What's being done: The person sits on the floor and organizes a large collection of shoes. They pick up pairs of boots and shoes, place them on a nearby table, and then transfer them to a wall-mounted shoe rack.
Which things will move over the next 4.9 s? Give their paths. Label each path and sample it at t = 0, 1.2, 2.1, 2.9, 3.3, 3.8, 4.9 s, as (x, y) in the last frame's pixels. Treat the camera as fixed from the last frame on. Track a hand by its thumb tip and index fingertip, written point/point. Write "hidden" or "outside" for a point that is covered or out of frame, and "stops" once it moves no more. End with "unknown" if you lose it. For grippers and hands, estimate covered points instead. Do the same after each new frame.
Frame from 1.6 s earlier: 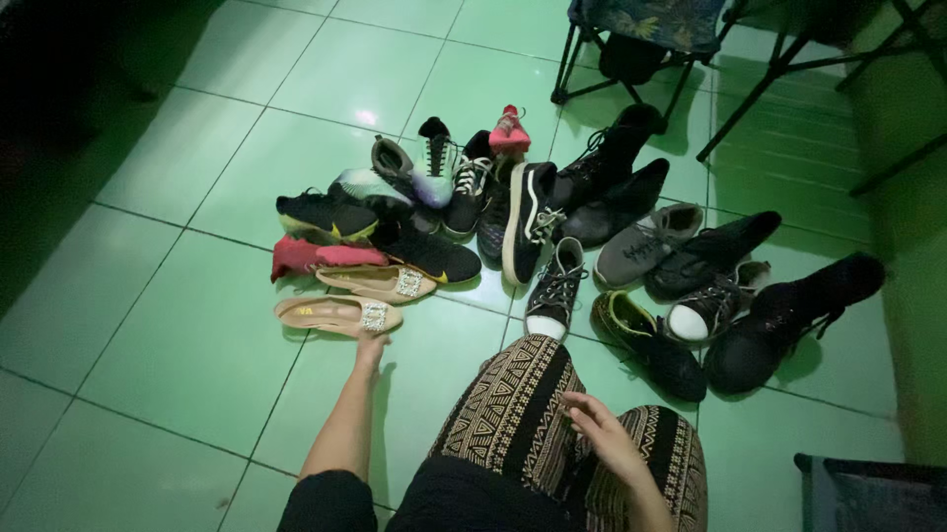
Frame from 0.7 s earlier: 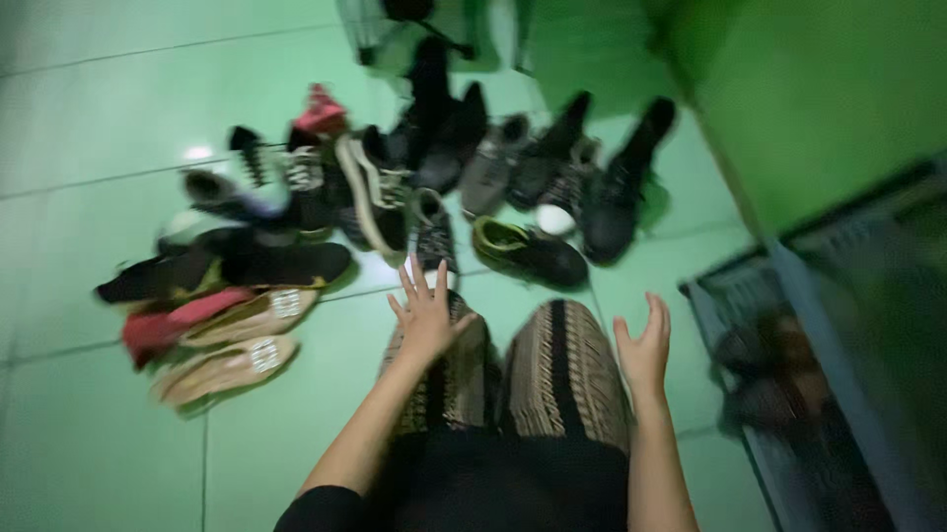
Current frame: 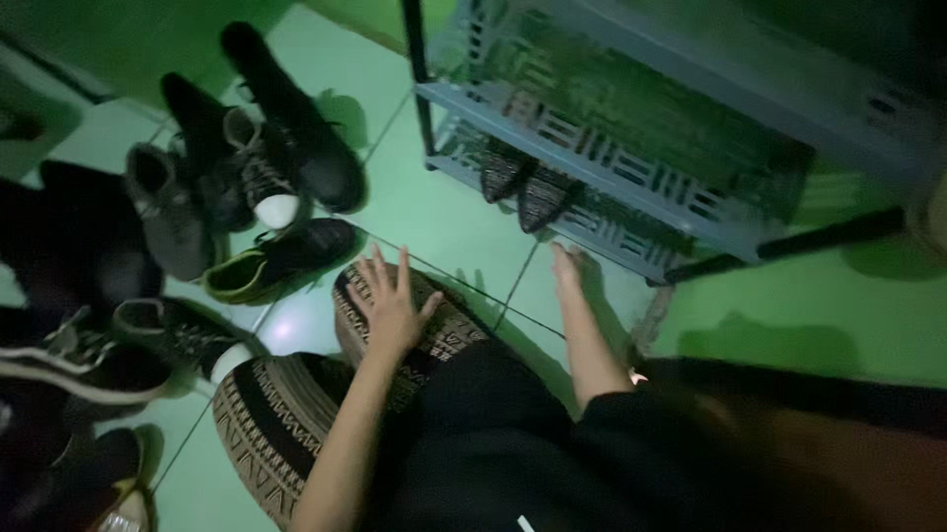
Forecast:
black woven pointed mule: (550, 185) (412, 274) outside outside outside stops
black woven pointed mule: (509, 152) (509, 152) (509, 152) (509, 152) (509, 152) (509, 152) (449, 196)
left hand: (442, 295)/(400, 247) (409, 317)/(404, 310) outside outside (217, 426)/(145, 424) (313, 344)/(232, 305) (333, 321)/(283, 288)
right hand: (552, 232)/(578, 235) (417, 325)/(416, 316) (247, 429)/(249, 418) (255, 419)/(256, 409) (363, 313)/(365, 289) (465, 232)/(486, 220) (446, 243)/(444, 246)

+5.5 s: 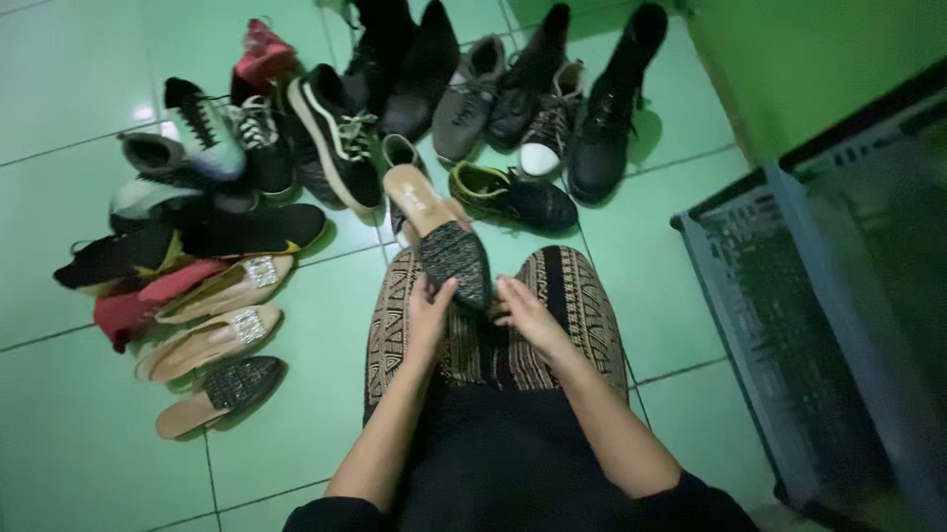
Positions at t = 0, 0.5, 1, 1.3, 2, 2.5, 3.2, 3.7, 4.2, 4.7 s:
black woven pointed mule: (440, 236) (287, 276) (257, 297) (213, 353) (223, 412) (170, 397) (183, 426) stops
left hand: (453, 282)/(446, 265) (320, 300)/(320, 290) (288, 308)/(293, 304) (250, 345)/(251, 350) (255, 394)/(238, 435) (199, 386)/(169, 415) (353, 336)/(271, 346) (359, 340)/(280, 353) (360, 341)/(282, 349) (345, 347)/(267, 354)
right hand: (501, 284)/(495, 281) (492, 296)/(490, 281) (494, 299)/(492, 281) (494, 300)/(492, 281) (476, 297)/(476, 278) (468, 290)/(467, 273) (379, 241)/(391, 200) (290, 212)/(299, 171) (270, 145)/(278, 94) (358, 199)/(366, 162)

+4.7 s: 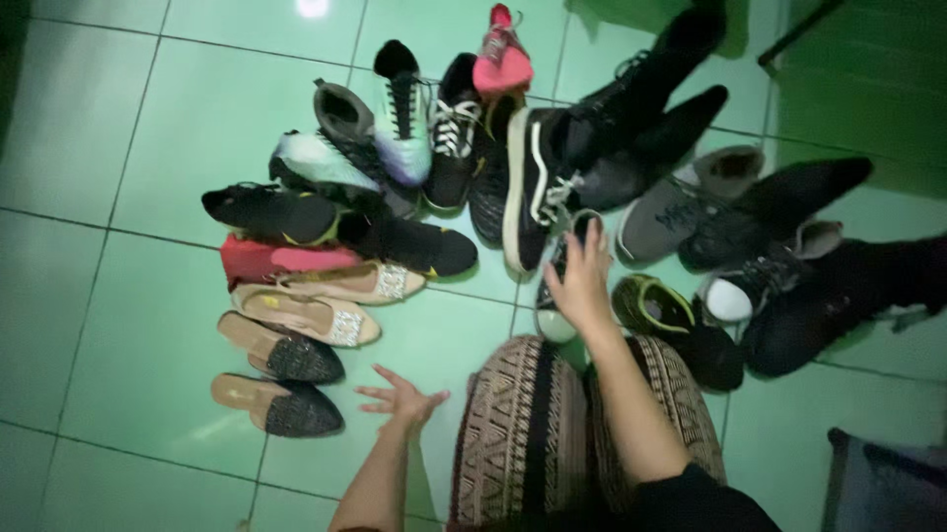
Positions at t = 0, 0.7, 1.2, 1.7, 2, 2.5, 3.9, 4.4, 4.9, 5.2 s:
black woven pointed mule: (278, 405) (278, 405) (278, 405) (278, 405) (275, 368) (296, 428) (459, 238) (445, 264) (456, 351) (484, 347)
black soccer shoe with yellow swoosh: (411, 244) (390, 305) (468, 330) (485, 323) (485, 323) (485, 323) (461, 353) (432, 355) (399, 348) (408, 353)
black sneaker with white side stripe: (539, 188) (539, 188) (539, 188) (539, 188) (539, 188) (539, 188) (539, 188) (499, 265) (460, 304) (467, 290)
left hand: (448, 392)/(370, 369) (411, 298)/(354, 268) (467, 317)/(442, 301) (382, 355)/(337, 345) (344, 381)/(305, 373) (332, 409)/(287, 414) (454, 309)/(383, 288) (429, 325)/(377, 307) (391, 325)/(356, 314) (407, 324)/(362, 305)
right hand: (547, 265)/(570, 231) (585, 373)/(593, 341) (566, 366)/(569, 331) (572, 370)/(574, 334) (556, 366)/(559, 330) (543, 367)/(545, 329) (527, 310)/(552, 264) (501, 275)/(506, 245) (445, 324)/(434, 310) (469, 289)/(444, 253)

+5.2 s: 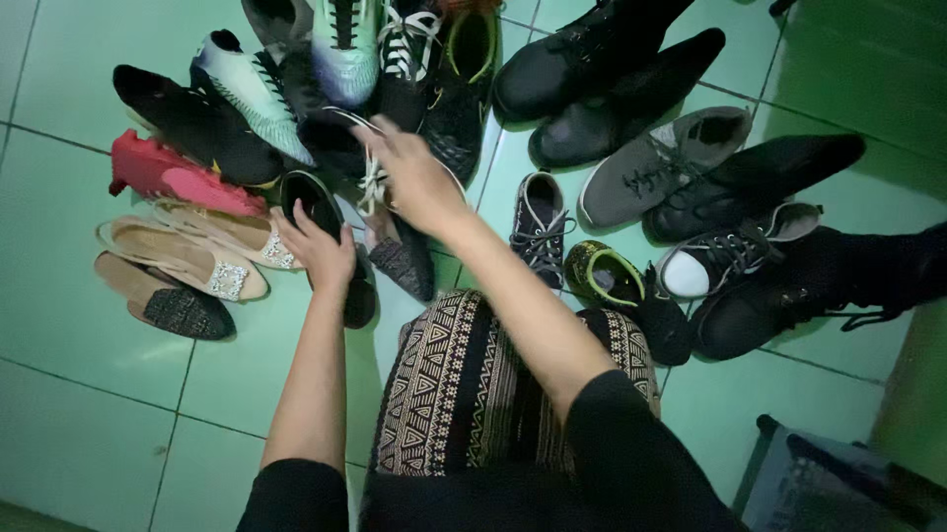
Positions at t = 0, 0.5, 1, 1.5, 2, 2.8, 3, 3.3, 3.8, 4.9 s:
dark canvas sneaker with white toe cap: (540, 235) (540, 235) (529, 205) (596, 175) (668, 245) stops
black lace-up combat boot: (584, 52) (584, 52) (584, 52) (584, 52) (584, 52) (584, 52) (584, 52) (584, 52) (584, 52) outside
left hand: (349, 224)/(294, 199) (375, 257)/(327, 212) (371, 258)/(325, 215) (364, 257)/(300, 212) (417, 268)/(353, 204) (482, 276)/(434, 197) (485, 273)/(437, 194) (487, 233)/(429, 146) (508, 266)/(454, 194) (529, 277)/(509, 218)
right hand: (404, 177)/(370, 130) (529, 160)/(535, 169) (496, 204)/(503, 182) (480, 169)/(487, 128) (695, 261)/(741, 239) (727, 296)/(781, 273) (726, 293)/(780, 269) (687, 251)/(740, 218) (621, 53)/outside (693, 29)/(707, 20)

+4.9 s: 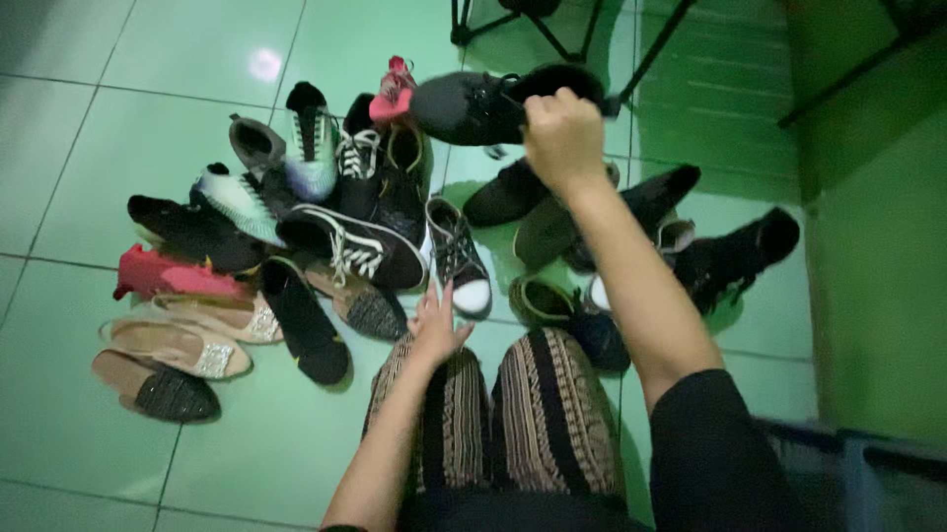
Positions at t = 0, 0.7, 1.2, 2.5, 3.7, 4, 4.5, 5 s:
black lace-up combat boot: (503, 108) (407, 259) (407, 250) (460, 301) (466, 304) (469, 310) (472, 304) (470, 312)
left hand: (475, 330)/(451, 281) (421, 294)/(402, 279) (431, 327)/(402, 289) (477, 365)/(459, 337) (485, 376)/(461, 335) stops
right hand: (531, 125)/(536, 119) (420, 338)/(418, 321) (454, 324)/(465, 292) (492, 381)/(487, 359) (496, 376)/(497, 371) (495, 375)/(492, 364) (502, 370)/(497, 359) (503, 355)/(512, 338)

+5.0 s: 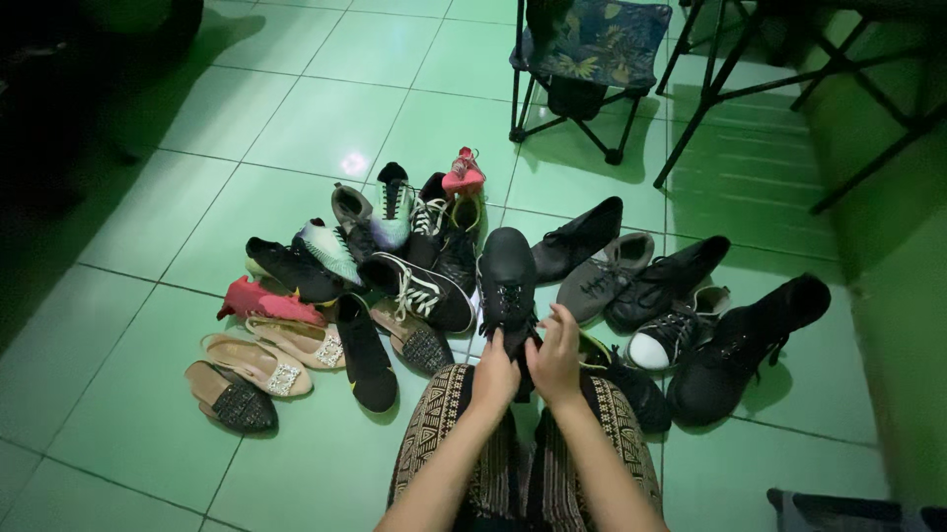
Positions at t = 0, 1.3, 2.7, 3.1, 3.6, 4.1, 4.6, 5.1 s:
black lace-up combat boot: (507, 296) (508, 296) (511, 280) (514, 280) (500, 228) (476, 236) (459, 222) (455, 226)
left hand: (514, 361)/(495, 327) (518, 357)/(494, 328) (540, 361)/(511, 307) (542, 369)/(512, 309) (454, 298)/(438, 285) (490, 324)/(443, 306) (474, 311)/(431, 296) (458, 312)/(424, 288)
right hand: (533, 339)/(542, 321) (527, 347)/(530, 333) (523, 320)/(532, 336) (543, 309)/(538, 310) (522, 196)/(513, 182) (497, 208)/(485, 197) (463, 198)/(457, 191) (460, 205)/(453, 193)

